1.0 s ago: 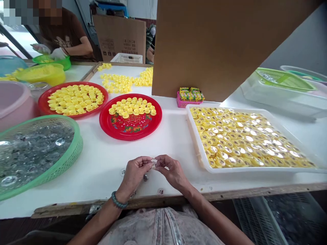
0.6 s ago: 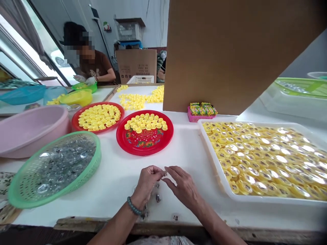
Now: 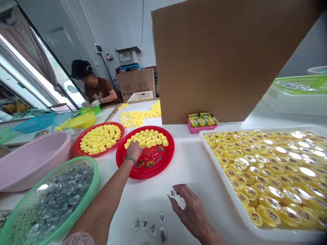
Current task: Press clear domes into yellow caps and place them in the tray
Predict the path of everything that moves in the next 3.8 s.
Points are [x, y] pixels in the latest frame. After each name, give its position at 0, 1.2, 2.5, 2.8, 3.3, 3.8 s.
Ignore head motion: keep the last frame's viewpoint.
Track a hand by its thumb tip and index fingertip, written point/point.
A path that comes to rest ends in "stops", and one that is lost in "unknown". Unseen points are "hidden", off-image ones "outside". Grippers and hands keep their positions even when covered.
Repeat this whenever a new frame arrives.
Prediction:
clear printed dome: [173, 193] [175, 193] [187, 213] [180, 208] [177, 209] [176, 208]
yellow plastic cap: [142, 144] [149, 165] [174, 210] stops
left hand: [143, 146]/[139, 144] [145, 161]/[149, 160] [172, 196]/[173, 202] [169, 204]/[173, 207] [171, 204]/[174, 207] [172, 205]/[176, 207]
right hand: [174, 196]/[172, 190] [176, 197]/[174, 191] [190, 219]/[185, 208] [181, 214]/[176, 204] [179, 214]/[176, 208] [180, 211]/[179, 211]

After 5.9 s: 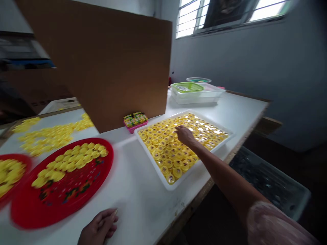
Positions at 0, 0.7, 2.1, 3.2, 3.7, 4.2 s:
clear printed dome: hidden hidden [101, 234] [101, 217] [99, 219] [101, 212]
left hand: [116, 211]/[115, 210] [84, 243]/[88, 240] [97, 234]/[103, 225] [101, 220]/[103, 210] [98, 221]/[100, 215] [100, 211]/[106, 209]
right hand: [176, 131]/[175, 131] [104, 244]/outside [110, 238]/outside [105, 212]/[108, 219] [104, 226]/[100, 212] [105, 217]/[98, 207]

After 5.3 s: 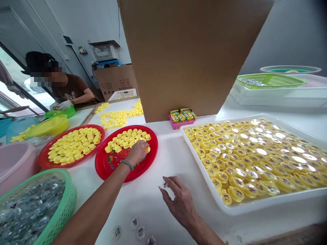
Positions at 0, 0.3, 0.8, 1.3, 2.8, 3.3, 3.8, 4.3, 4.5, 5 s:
clear printed dome: [166, 185] [166, 185] [155, 202] [159, 202] [153, 200] [157, 205] [190, 188] hidden hidden hidden
yellow plastic cap: [148, 148] [153, 188] [151, 195] [155, 200] [154, 202] [157, 206] [189, 188] hidden hidden hidden
left hand: [147, 151]/[150, 149] [146, 189]/[156, 189] [151, 203]/[152, 191] [151, 205]/[155, 195] [150, 199]/[149, 189] [156, 200]/[153, 192] [162, 198]/[157, 188] [153, 199]/[151, 195] [140, 201]/[139, 199] [135, 228]/[137, 223]
right hand: [165, 189]/[163, 179] [164, 191]/[162, 182] [155, 211]/[152, 199] [162, 208]/[154, 200] [159, 200]/[154, 201] [162, 203]/[155, 205] [194, 195]/[189, 187] [215, 175]/[212, 167] [199, 194]/[195, 183] outside

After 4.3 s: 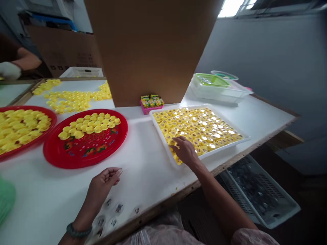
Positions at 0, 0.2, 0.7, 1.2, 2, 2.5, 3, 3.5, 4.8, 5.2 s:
clear printed dome: hidden hidden [119, 205] [121, 204] [117, 188] [115, 178] [111, 179] [112, 180] [118, 174] [119, 170]
left hand: [122, 170]/[121, 169] [109, 175]/[108, 175] [104, 198]/[106, 194] [108, 202]/[114, 201] [114, 189]/[116, 187] [112, 181]/[115, 180] [110, 181]/[112, 178] [110, 180]/[110, 178] [67, 133]/[65, 131] [69, 138]/[67, 136]
right hand: [174, 145]/[173, 139] [161, 158]/[159, 151] [124, 209]/[121, 210] [125, 206]/[119, 203] [117, 190]/[121, 186] [115, 179]/[119, 172] [115, 184]/[114, 176] [115, 181]/[120, 182] [119, 177]/[116, 171] [118, 177]/[119, 170]

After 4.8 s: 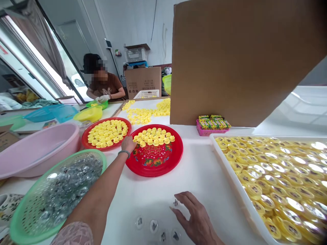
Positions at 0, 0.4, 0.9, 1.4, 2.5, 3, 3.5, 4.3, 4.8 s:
clear printed dome: [176, 203] [179, 200] [184, 206] [174, 197] [176, 201] [236, 193] [266, 186] hidden hidden
yellow plastic cap: [135, 141] [135, 144] [172, 203] [171, 201] [177, 202] [245, 199] [271, 190] hidden hidden
left hand: [136, 142]/[135, 140] [138, 147]/[136, 144] [174, 204]/[180, 199] [171, 201]/[173, 191] [177, 201]/[173, 194] [175, 196]/[170, 187] [177, 195]/[172, 188] [155, 173]/[155, 174] [146, 142]/[143, 140]
right hand: [177, 207]/[174, 197] [178, 208]/[179, 200] [184, 214]/[182, 203] [176, 202]/[173, 197] [177, 203]/[177, 203] [239, 202]/[235, 191] [276, 196]/[266, 179] [180, 235]/[178, 241] [184, 216]/[181, 220]

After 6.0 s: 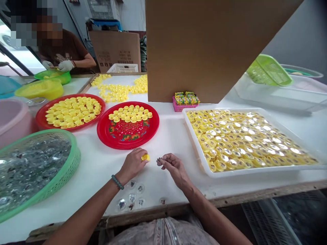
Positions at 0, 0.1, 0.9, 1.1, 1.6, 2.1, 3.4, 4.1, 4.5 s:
clear printed dome: [159, 161] [160, 161] [157, 165] [154, 161] [148, 172] [151, 159] [147, 162] [220, 138] hidden
yellow plastic cap: [146, 157] [147, 160] [148, 159] [148, 159] [146, 162] [145, 161] [148, 163] [219, 139] hidden
left hand: [148, 159]/[149, 156] [149, 161]/[150, 158] [156, 168]/[156, 162] [154, 165]/[151, 158] [149, 173]/[147, 164] [140, 161]/[140, 157] [149, 161]/[146, 162] [150, 161]/[145, 157] [151, 160]/[146, 157]
right hand: [162, 159]/[162, 160] [162, 160]/[162, 160] [161, 165]/[158, 156] [158, 169]/[156, 159] [149, 179]/[145, 171] [150, 165]/[147, 158] [146, 165]/[149, 163] [218, 142]/[217, 136] [224, 143]/[219, 135]

